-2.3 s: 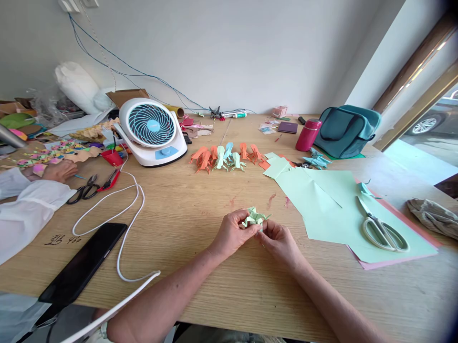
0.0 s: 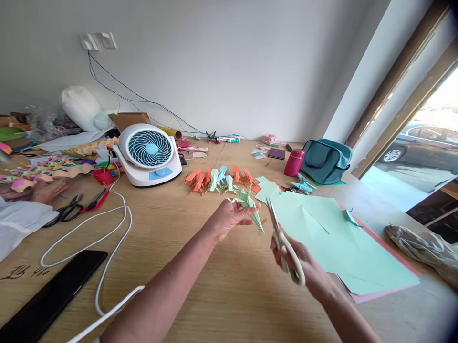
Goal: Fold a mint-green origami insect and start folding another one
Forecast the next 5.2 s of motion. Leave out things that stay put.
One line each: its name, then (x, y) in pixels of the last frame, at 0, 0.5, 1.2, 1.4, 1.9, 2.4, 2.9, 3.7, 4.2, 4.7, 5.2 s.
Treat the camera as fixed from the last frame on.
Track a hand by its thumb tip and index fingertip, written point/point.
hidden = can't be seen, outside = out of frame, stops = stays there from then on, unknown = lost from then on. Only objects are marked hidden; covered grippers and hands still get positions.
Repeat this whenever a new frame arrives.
white-handled scissors: (283, 247) (269, 257) (270, 256) (269, 255) (270, 255) (270, 256) (270, 257) (272, 254) stops
left hand: (260, 209)/(258, 209) (254, 204)/(249, 211) (255, 205)/(251, 213) (255, 205)/(251, 213) (254, 204)/(250, 213) (255, 205)/(250, 213) (258, 210)/(253, 218) (260, 210)/(255, 216) stops
right hand: (277, 248)/(275, 255) (266, 263)/(263, 273) (266, 263)/(274, 278) (267, 264)/(275, 278) (266, 265)/(277, 280) (266, 266)/(278, 280) (264, 266)/(273, 279) (265, 265)/(274, 276) (267, 262)/(272, 274) stops

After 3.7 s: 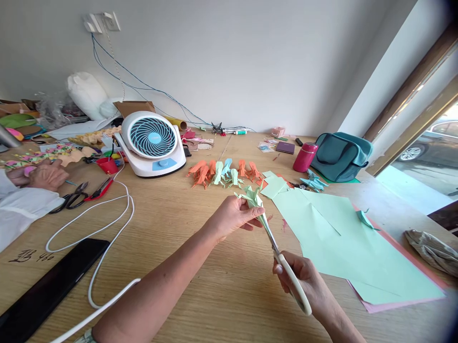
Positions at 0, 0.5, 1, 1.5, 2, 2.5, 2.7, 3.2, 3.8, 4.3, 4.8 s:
mint-green origami insect: (253, 198) (256, 199) (257, 199) (259, 200) (259, 200) (255, 197) (257, 198) (260, 200) stops
white-handled scissors: (281, 260) (282, 259) (282, 259) (281, 259) (282, 259) (291, 259) stops
left hand: (268, 209)/(261, 214) (266, 205)/(262, 212) (263, 206)/(263, 212) (263, 209)/(263, 213) (264, 207)/(263, 212) (255, 201)/(253, 204) (257, 201)/(256, 206) (264, 204)/(261, 209) (265, 207)/(265, 211) stops
right hand: (270, 267)/(279, 280) (273, 265)/(278, 277) (273, 265)/(279, 278) (273, 264)/(277, 277) (273, 264)/(280, 278) (279, 262)/(287, 275) (276, 266)/(281, 277) (277, 262)/(278, 276) stops

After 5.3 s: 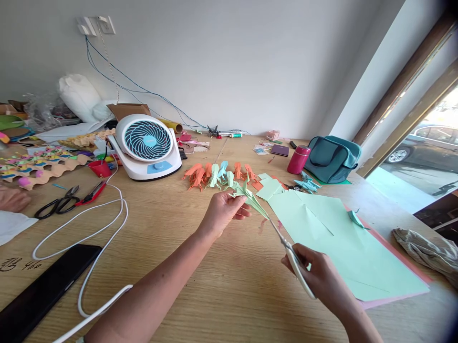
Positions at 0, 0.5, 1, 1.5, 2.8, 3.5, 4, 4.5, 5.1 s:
mint-green origami insect: (245, 194) (255, 207) (273, 228) (275, 234) (274, 236) (273, 238) (274, 238) (274, 238) (277, 240)
white-handled scissors: (290, 252) (336, 250) (343, 259) stops
left hand: (249, 197)/(248, 200) (255, 210)/(256, 213) (271, 233)/(272, 239) (287, 248)/(278, 249) (291, 241)/(280, 246) (289, 244)/(280, 247) (292, 244)/(280, 246) (288, 246)/(279, 246) (283, 247)/(275, 249)
right hand: (281, 260)/(297, 271) (335, 255)/(340, 262) (275, 253)/(271, 253) (273, 250)/(270, 262) (289, 257)/(278, 252) (290, 256)/(282, 252) (292, 258)/(284, 251) (290, 252)/(287, 257) (286, 244)/(289, 248)

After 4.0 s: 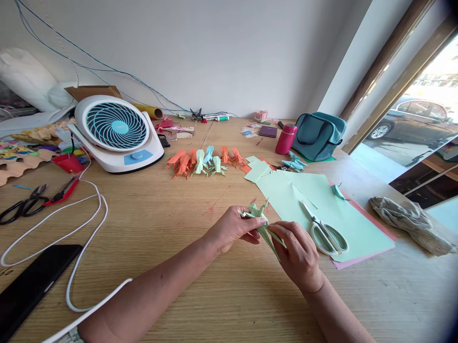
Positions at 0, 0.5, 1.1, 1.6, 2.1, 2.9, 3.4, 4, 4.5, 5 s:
left hand: (274, 221)/(264, 225) (272, 223)/(264, 225) (267, 225)/(259, 228) (269, 223)/(265, 226) (270, 226)/(263, 227) (268, 223)/(265, 224) (266, 224)/(263, 224) (266, 220)/(259, 222) (265, 230)/(256, 235) (266, 236)/(255, 240)
right hand: (276, 234)/(267, 229) (274, 229)/(271, 233) (270, 222)/(273, 225) (271, 222)/(274, 221) (272, 221)/(273, 222) (269, 222)/(273, 218) (270, 220)/(274, 215) (280, 217)/(272, 211) (269, 224)/(266, 229) (265, 227)/(263, 227)

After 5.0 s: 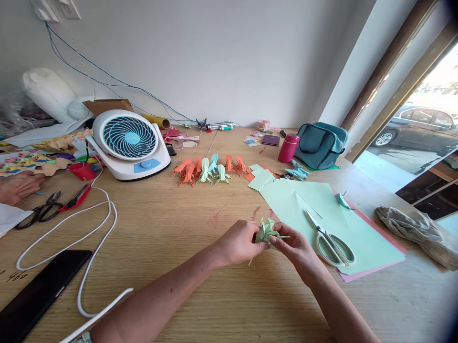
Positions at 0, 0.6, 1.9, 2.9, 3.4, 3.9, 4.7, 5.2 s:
mint-green origami insect: (266, 232) (281, 229) (281, 230) (281, 232) (283, 230) stops
left hand: (271, 245)/(260, 249) (265, 230)/(274, 230) (273, 234)/(271, 237) (267, 238)/(274, 238) (273, 232)/(269, 235) (274, 232)/(267, 233) (273, 232)/(267, 228) (280, 233)/(273, 235)
right hand: (269, 236)/(267, 236) (283, 226)/(284, 228) (279, 230)/(280, 231) (278, 231)/(278, 234) (276, 230)/(279, 239) (277, 230)/(278, 238) (270, 233)/(274, 230) (278, 229)/(278, 235)

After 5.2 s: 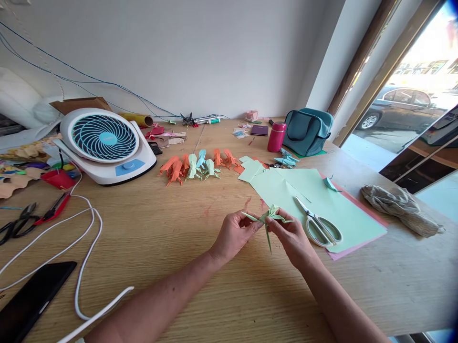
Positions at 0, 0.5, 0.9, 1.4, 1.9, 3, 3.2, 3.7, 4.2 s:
mint-green origami insect: (269, 216) (268, 218) (270, 219) (270, 220) (261, 228) (245, 232) (239, 223) stops
left hand: (268, 222)/(262, 225) (269, 227)/(261, 233) (267, 225)/(263, 233) (264, 221)/(266, 235) (257, 242)/(255, 243) (256, 242)/(251, 241) (253, 231)/(245, 230) (250, 229)/(246, 232) (251, 232)/(245, 235)
right hand: (265, 218)/(267, 224) (263, 223)/(265, 225) (267, 220)/(266, 221) (268, 221)/(265, 222) (256, 230)/(260, 233) (251, 234)/(255, 235) (254, 232)/(252, 229) (252, 232)/(252, 237) (248, 229)/(253, 234)

